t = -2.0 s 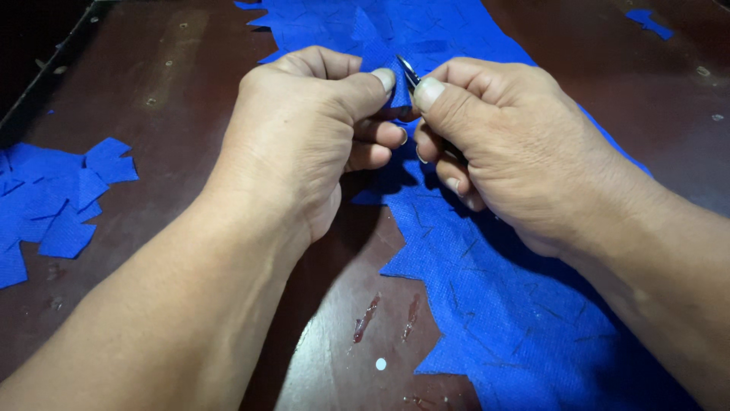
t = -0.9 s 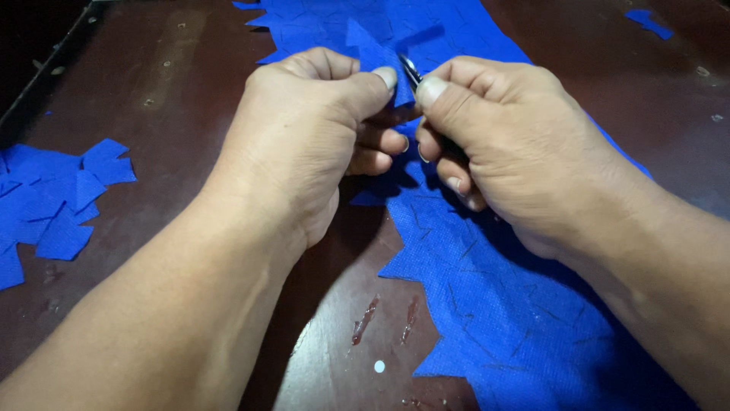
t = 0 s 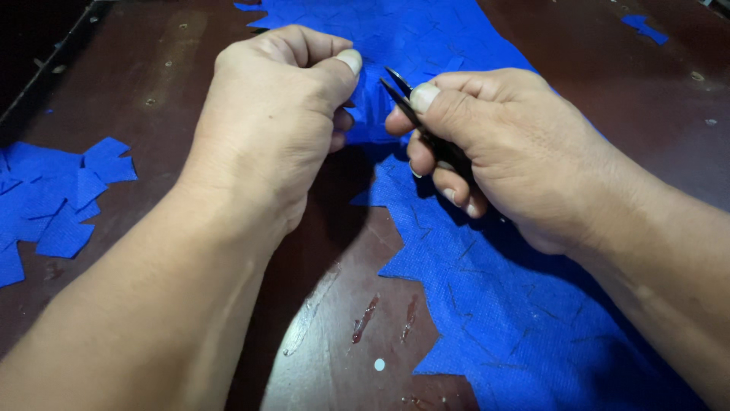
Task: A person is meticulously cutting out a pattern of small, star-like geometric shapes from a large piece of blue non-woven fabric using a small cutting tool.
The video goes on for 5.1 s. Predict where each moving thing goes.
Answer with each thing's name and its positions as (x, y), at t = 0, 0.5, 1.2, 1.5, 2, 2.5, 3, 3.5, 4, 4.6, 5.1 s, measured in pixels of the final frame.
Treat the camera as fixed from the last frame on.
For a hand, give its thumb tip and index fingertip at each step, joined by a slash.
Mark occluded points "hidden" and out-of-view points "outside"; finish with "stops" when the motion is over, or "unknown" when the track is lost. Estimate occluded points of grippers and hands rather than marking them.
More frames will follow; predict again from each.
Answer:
black thread snips: (441, 146) (444, 146) (444, 148) (446, 140) (445, 141) (446, 141) (446, 141) (464, 132) (464, 134) (459, 139) (462, 141)
small notched blue fabric piece: (370, 91) (373, 90) (374, 95) (384, 92) (385, 93) (391, 95) (392, 90) (361, 72) (346, 66) (348, 69) (334, 76)
left hand: (357, 54)/(362, 64) (369, 58)/(377, 68) (363, 37)/(353, 48) (392, 77)/(367, 78) (391, 69)/(370, 69) (403, 80)/(375, 81) (401, 93)/(377, 91) (361, 90)/(349, 39) (328, 73)/(359, 31) (316, 76)/(333, 39) (318, 71)/(314, 43)
right hand: (414, 86)/(390, 128) (415, 86)/(392, 124) (414, 91)/(405, 129) (421, 86)/(423, 131) (414, 86)/(428, 128) (418, 92)/(428, 136) (417, 86)/(429, 140) (448, 65)/(419, 94) (447, 68)/(420, 95) (441, 75)/(417, 102) (442, 75)/(419, 104)

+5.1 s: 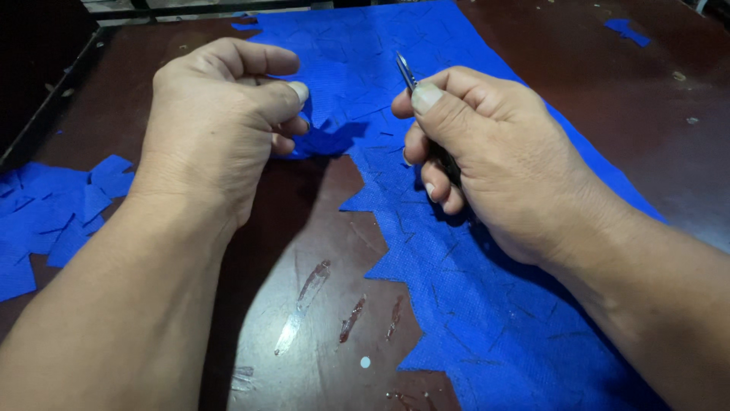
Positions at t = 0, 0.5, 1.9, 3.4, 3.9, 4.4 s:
black thread snips: (440, 148) (437, 151) (423, 158) (440, 147) (447, 149) (447, 147)
small notched blue fabric piece: (319, 91) (316, 70) (329, 87) (325, 50) (283, 62) (264, 89)
left hand: (303, 87)/(300, 62) (317, 88)/(297, 46) (320, 69)/(295, 58) (328, 57)/(316, 75) (287, 59)/(263, 63) (271, 108)/(270, 114)
right hand: (417, 87)/(399, 114) (415, 89)/(394, 113) (400, 103)/(374, 135) (422, 85)/(397, 112) (430, 80)/(402, 110) (430, 81)/(402, 107)

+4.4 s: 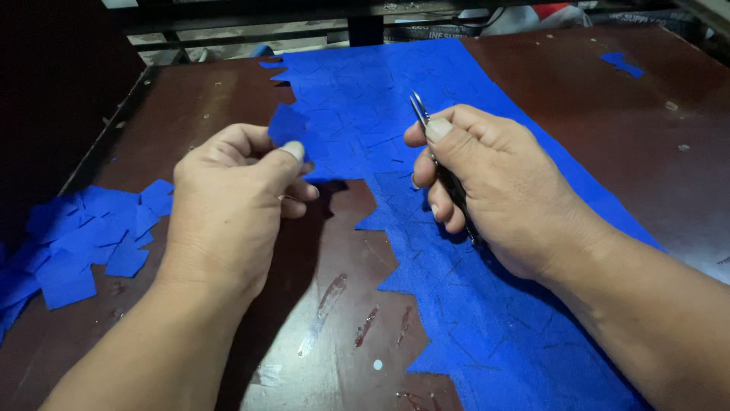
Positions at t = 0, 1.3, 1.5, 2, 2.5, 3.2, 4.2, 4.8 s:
black thread snips: (447, 177) (438, 186) (444, 193) (513, 180) (526, 163) (529, 162) (529, 159) (544, 103)
large blue fabric sheet: (454, 251) (456, 254) (471, 260) (469, 237) (480, 218) (480, 210) (482, 200) (505, 177)
left hand: (297, 145)/(296, 150) (350, 153)/(321, 139) (349, 154)/(321, 138) (343, 137)/(311, 108) (346, 137)/(284, 78) (310, 153)/(331, 110) (338, 113)/(330, 121) (396, 142)/(353, 141)
right hand: (432, 122)/(408, 142) (418, 132)/(397, 152) (422, 145)/(399, 166) (489, 187)/(517, 179) (497, 175)/(511, 160) (499, 176)/(510, 155) (499, 177)/(507, 146) (536, 113)/(521, 95)

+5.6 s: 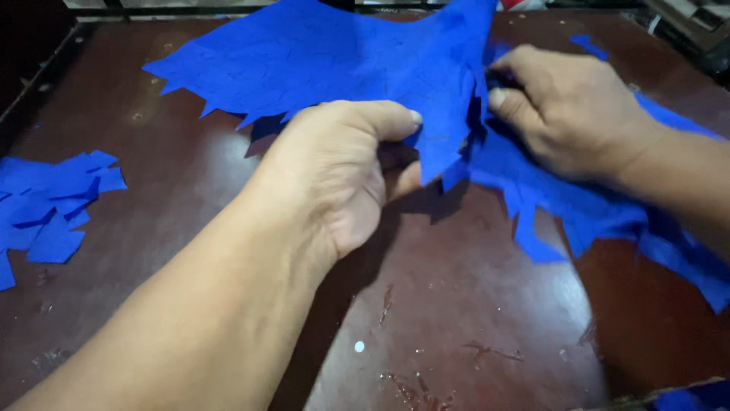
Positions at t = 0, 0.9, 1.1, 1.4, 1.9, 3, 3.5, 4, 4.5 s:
black thread snips: (502, 82) (497, 207) (495, 204) (495, 207) (497, 209) (497, 209) (498, 209) (496, 200) (493, 190)
large blue fabric sheet: (473, 126) (466, 90) (470, 90) stops
left hand: (419, 124)/(416, 107) (414, 114)/(388, 116) (422, 113)/(394, 114) (426, 112)/(396, 119) (429, 112)/(401, 121) (431, 113)/(398, 121) (429, 114)/(397, 120) (434, 113)/(403, 120) (436, 118)/(402, 122)
right hand: (492, 97)/(492, 73) (480, 144)/(455, 175) (481, 149)/(457, 171) (479, 146)/(461, 181) (483, 150)/(476, 185) (482, 145)/(477, 177) (478, 151)/(483, 185) (481, 140)/(476, 178) (478, 129)/(480, 162)

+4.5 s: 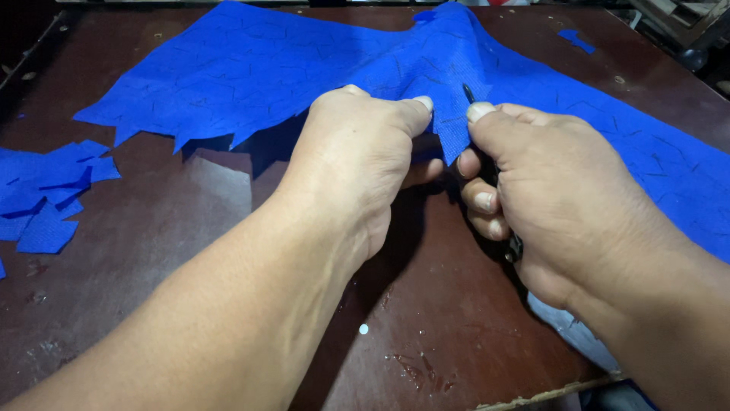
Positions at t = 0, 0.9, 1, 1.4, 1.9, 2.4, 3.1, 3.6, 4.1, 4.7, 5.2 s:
black thread snips: (488, 171) (495, 179) (514, 183) (559, 167) (477, 148) (454, 150) (442, 157) (439, 156) (441, 157) (439, 155) (437, 148)
large blue fabric sheet: (470, 74) (471, 74) (469, 79) (464, 100) (413, 93) (414, 76) (423, 79) (425, 78) (429, 75) (429, 74) (426, 68)
left hand: (433, 100)/(399, 104) (427, 99)/(395, 105) (420, 91)/(392, 96) (381, 86)/(355, 82) (379, 109)/(326, 86) (370, 82)/(349, 67) (375, 86)/(338, 77) (382, 89)/(342, 72) (383, 89)/(348, 73) (373, 69)/(345, 55) (377, 73)/(354, 65)
right hand: (474, 111)/(476, 143) (475, 120)/(473, 158) (491, 119)/(466, 150) (541, 109)/(513, 138) (440, 87)/(416, 134) (422, 97)/(395, 147) (411, 103)/(391, 138) (410, 106)/(394, 139) (406, 107)/(399, 140) (403, 100)/(415, 137) (403, 94)/(418, 133)

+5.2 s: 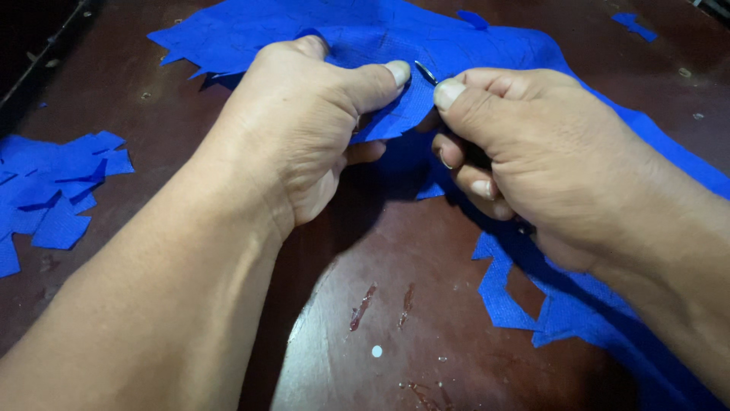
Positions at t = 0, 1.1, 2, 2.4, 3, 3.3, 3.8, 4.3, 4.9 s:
black thread snips: (472, 151) (483, 152) (495, 111) (491, 75) (475, 73) (472, 74) (470, 74) (461, 74) (467, 76)
large blue fabric sheet: (465, 59) (476, 66) (484, 174) (483, 149) (476, 149) (478, 150) (478, 148) (482, 141) (483, 140)
left hand: (408, 64)/(382, 54) (391, 77)/(355, 64) (387, 58)/(374, 64) (408, 90)/(404, 58) (414, 101)/(386, 71) (413, 102)/(381, 70) (412, 97)/(374, 66) (392, 72)/(319, 57) (388, 79)/(378, 67)
right hand: (437, 88)/(452, 134) (463, 89)/(434, 131) (437, 69)/(427, 131) (432, 56)/(460, 114) (420, 68)/(438, 115) (421, 71)/(437, 114) (416, 75)/(423, 112) (412, 73)/(451, 103) (418, 71)/(430, 115)

